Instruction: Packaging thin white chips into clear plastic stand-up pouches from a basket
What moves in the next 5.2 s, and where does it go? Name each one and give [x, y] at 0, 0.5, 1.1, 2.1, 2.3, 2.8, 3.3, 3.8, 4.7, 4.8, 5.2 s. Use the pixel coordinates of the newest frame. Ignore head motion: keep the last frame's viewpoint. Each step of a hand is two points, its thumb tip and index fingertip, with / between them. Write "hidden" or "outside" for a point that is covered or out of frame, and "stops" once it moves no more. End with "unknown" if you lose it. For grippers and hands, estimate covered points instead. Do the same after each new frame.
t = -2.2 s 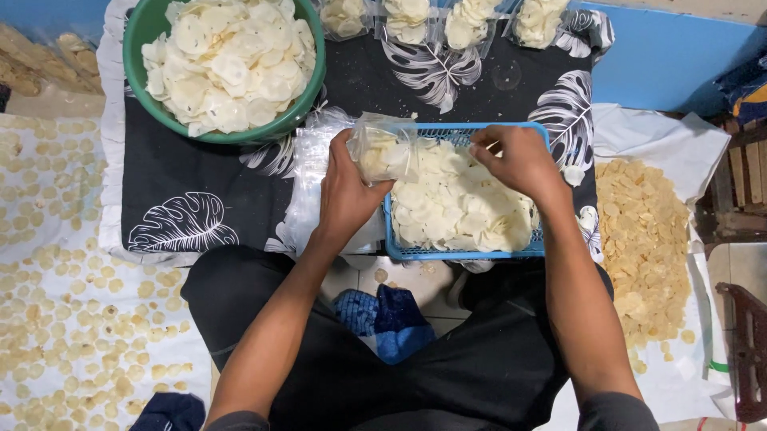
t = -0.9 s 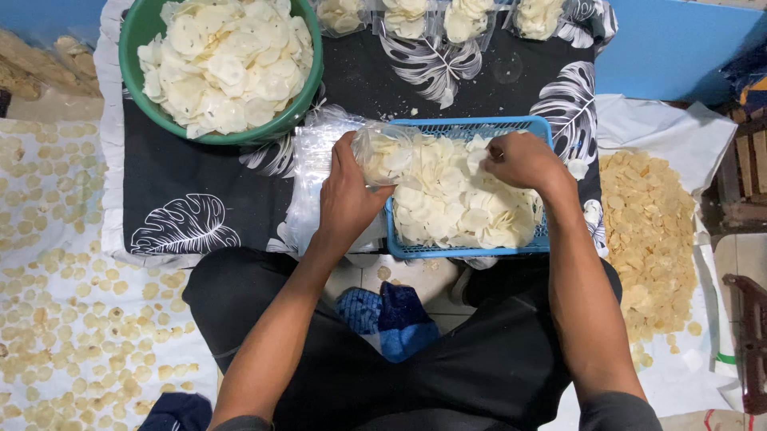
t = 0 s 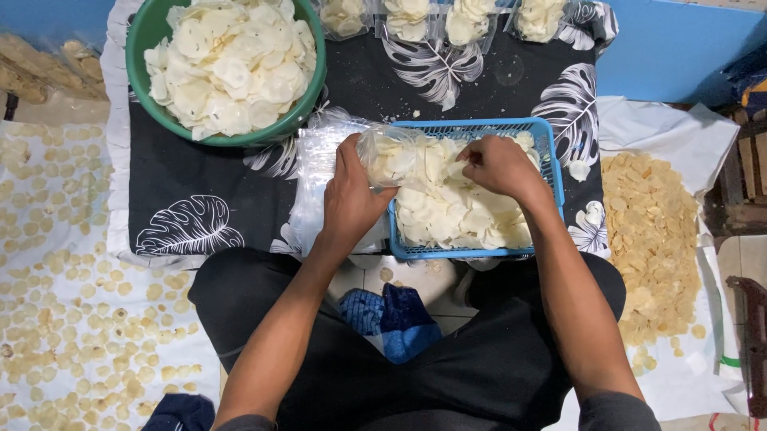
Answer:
clear pouch filled with white chips: [391, 158] [392, 158] [389, 160] [391, 162] [392, 162] [383, 146] [383, 152] [372, 134] [363, 121] [352, 128] [337, 126]
thin white chip: [457, 169] [460, 150] [394, 165] [391, 171] hidden hidden hidden hidden hidden hidden hidden
left hand: [393, 182]/[361, 133] [393, 183]/[361, 133] [395, 185]/[364, 137] [395, 185]/[367, 136] [398, 186]/[365, 132] [388, 176]/[349, 122] [391, 184]/[352, 123] [390, 179]/[344, 119] [396, 164]/[338, 121] [390, 163]/[334, 122] [378, 155]/[324, 122]
right hand: [468, 171]/[467, 165] [470, 156]/[466, 137] [413, 164]/[408, 163] [410, 172]/[412, 177] [421, 177]/[407, 183] [473, 139]/[440, 136] [410, 171]/[405, 169] [406, 169]/[394, 148] [412, 166]/[414, 119] [412, 168]/[414, 121] [413, 169]/[414, 128]

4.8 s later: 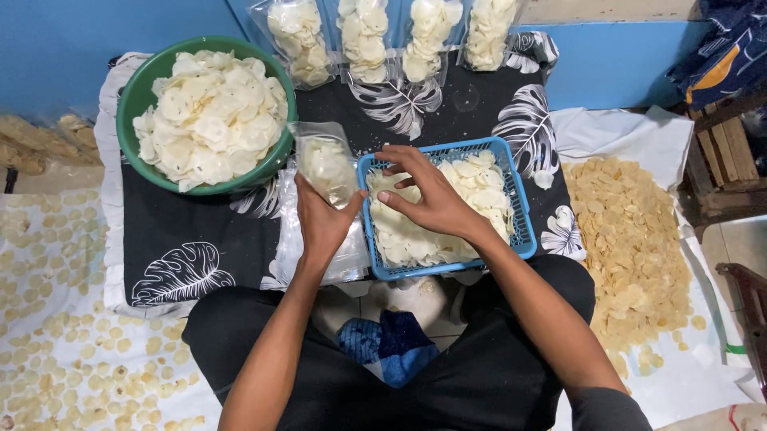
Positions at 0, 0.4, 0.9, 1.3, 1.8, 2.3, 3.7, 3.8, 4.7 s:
clear pouch filled with white chips: [325, 164] [312, 163] [304, 163] [332, 162] [367, 180] [365, 178] [373, 190] stops
left hand: [364, 191]/[308, 160] [352, 185]/[300, 161] [346, 184]/[294, 162] [353, 196]/[297, 154] [368, 209]/[335, 163] [367, 209]/[332, 162] [377, 217]/[344, 161] [373, 214]/[341, 164] [373, 212]/[343, 164]
right hand: [380, 193]/[376, 151] [380, 194]/[377, 158] [381, 194]/[377, 158] [388, 179]/[382, 142] [374, 209]/[383, 168] [378, 205]/[380, 168] [385, 218]/[377, 188] [383, 214]/[376, 185] [382, 214]/[373, 193]

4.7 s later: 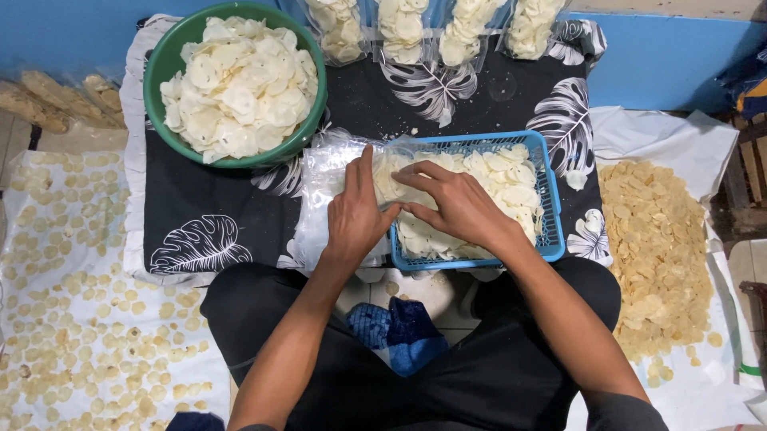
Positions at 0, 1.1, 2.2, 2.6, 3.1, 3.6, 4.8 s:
clear pouch filled with white chips: [399, 174] [363, 162] [377, 170] stops
thin white chip: hidden [439, 164] [439, 151] [388, 182] [373, 194] [382, 192] hidden
left hand: [396, 202]/[370, 149] [375, 188]/[334, 149] [385, 193]/[348, 149] [385, 197]/[351, 151] stops
right hand: [409, 205]/[400, 182] [441, 169]/[445, 164] [450, 155]/[452, 135] [410, 179]/[402, 174] [397, 191]/[396, 191] [406, 197]/[403, 198] [418, 181]/[391, 190]

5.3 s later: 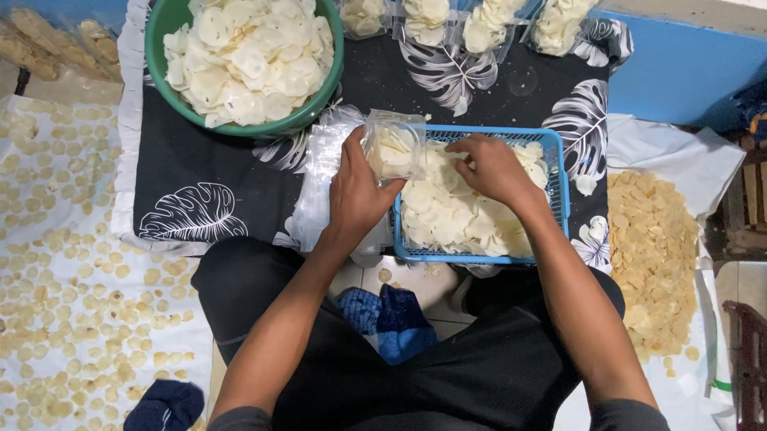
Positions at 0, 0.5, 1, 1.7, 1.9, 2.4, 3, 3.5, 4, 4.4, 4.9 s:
thin white chip: hidden hidden [469, 150] [478, 136] [485, 144] [466, 156] hidden hidden hidden hidden hidden
thin white chip: hidden hidden hidden hidden hidden hidden hidden hidden [453, 127] [410, 152] [405, 172]
left hand: [401, 175]/[364, 125] [406, 173]/[371, 123] [406, 176]/[373, 124] [407, 177]/[374, 126] [407, 177]/[374, 126] [405, 177]/[374, 126] [403, 177]/[371, 127] [402, 180]/[372, 129] [402, 181]/[373, 129] [404, 181]/[375, 129] [406, 182]/[379, 129]
right hand: [460, 164]/[453, 154] [460, 163]/[456, 150] [473, 161]/[477, 153] [485, 138]/[483, 135] [484, 152]/[481, 145] [473, 162]/[472, 161] [463, 171]/[468, 171] [464, 173]/[465, 166] [464, 127]/[466, 122] [424, 143]/[428, 160] [416, 173]/[426, 181]

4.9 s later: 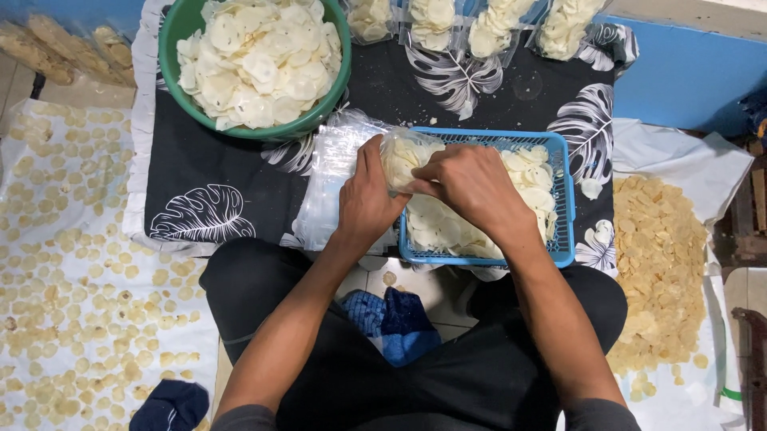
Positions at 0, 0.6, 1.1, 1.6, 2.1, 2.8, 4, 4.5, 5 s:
clear pouch filled with white chips: [407, 160] [410, 163] [407, 157] [408, 161] [426, 145] [427, 77] [391, 0] stops
empty clear plastic pouch: hidden hidden hidden hidden [331, 187] [331, 187] [331, 187] [331, 187] [385, 194]
left hand: [410, 187]/[383, 135] [413, 189]/[389, 139] [411, 183]/[380, 131] [412, 185]/[385, 132] [435, 191]/[392, 129] [412, 169]/[358, 111] [384, 137]/[337, 102] [400, 151]/[359, 116] [388, 158]/[360, 135]
right hand: [419, 178]/[429, 186] [426, 176]/[425, 178] [424, 167]/[420, 164] [415, 188]/[412, 172] [446, 164]/[443, 154] [410, 115]/[445, 83] [491, 171]/[480, 137] unknown

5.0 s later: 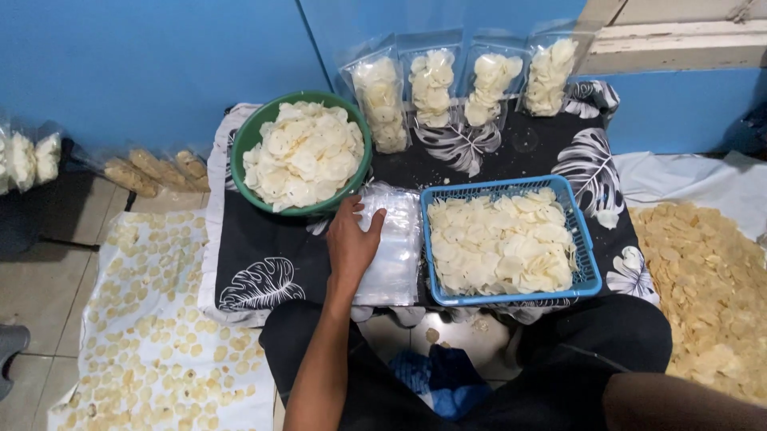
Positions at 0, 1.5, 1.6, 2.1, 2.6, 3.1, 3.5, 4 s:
empty clear plastic pouch: [388, 244] [432, 213] [434, 212] [419, 178] [427, 183] [450, 181] [432, 179] [421, 174]
left hand: [384, 213]/[360, 198] [407, 211]/[405, 196] [411, 211]/[406, 191] [448, 211]/[431, 198] [433, 211]/[430, 192] [428, 214]/[438, 225] [414, 209]/[413, 216] [438, 212]/[434, 230]
right hand: outside [454, 199]/[448, 186] [457, 201]/[451, 193] [432, 229]/[438, 223] [430, 227]/[435, 218] [438, 218]/[445, 212] [446, 211]/[435, 200] [446, 213]/[431, 201]

